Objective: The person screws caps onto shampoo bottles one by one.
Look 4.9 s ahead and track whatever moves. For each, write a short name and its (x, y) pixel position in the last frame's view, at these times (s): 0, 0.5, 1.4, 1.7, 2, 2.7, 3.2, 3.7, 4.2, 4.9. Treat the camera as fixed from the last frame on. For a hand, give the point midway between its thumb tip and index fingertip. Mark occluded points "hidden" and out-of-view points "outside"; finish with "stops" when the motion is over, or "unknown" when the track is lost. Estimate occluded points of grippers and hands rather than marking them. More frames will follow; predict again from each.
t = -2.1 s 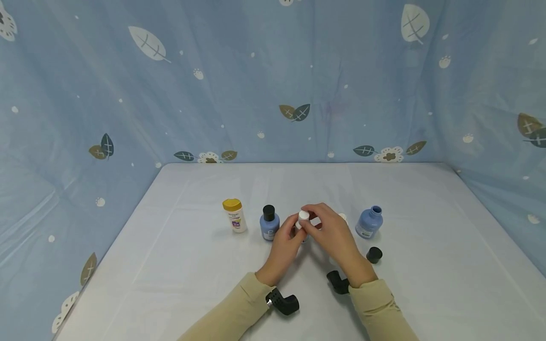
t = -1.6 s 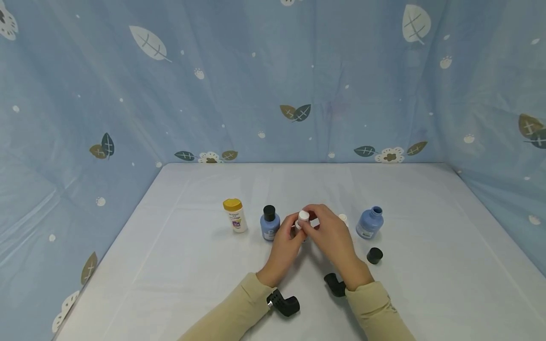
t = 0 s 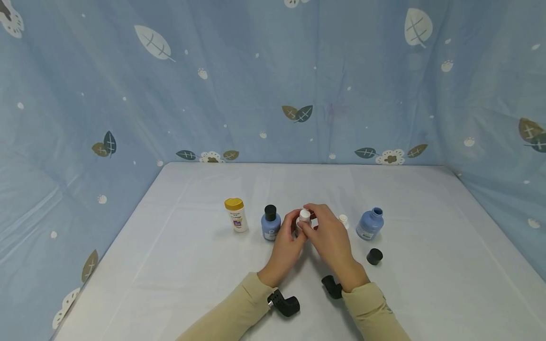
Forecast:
right hand: (302, 217) (301, 217) (301, 215) (302, 216) (301, 217) (300, 214) (303, 212) (302, 214) (310, 204) (334, 212)

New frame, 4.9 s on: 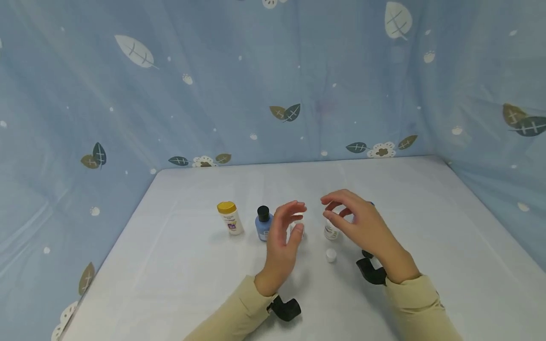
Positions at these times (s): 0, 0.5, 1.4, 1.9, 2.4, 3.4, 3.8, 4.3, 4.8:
small white bottle cap: (331, 255) (331, 255) (330, 252) (336, 246) (345, 239) (344, 210) (336, 211) stops
left hand: (297, 214) (329, 214) (341, 214) (342, 221) (341, 220) (337, 218) stops
right hand: (323, 210) (332, 250) (336, 261) (335, 253) (343, 244) (340, 213) (332, 212) stops

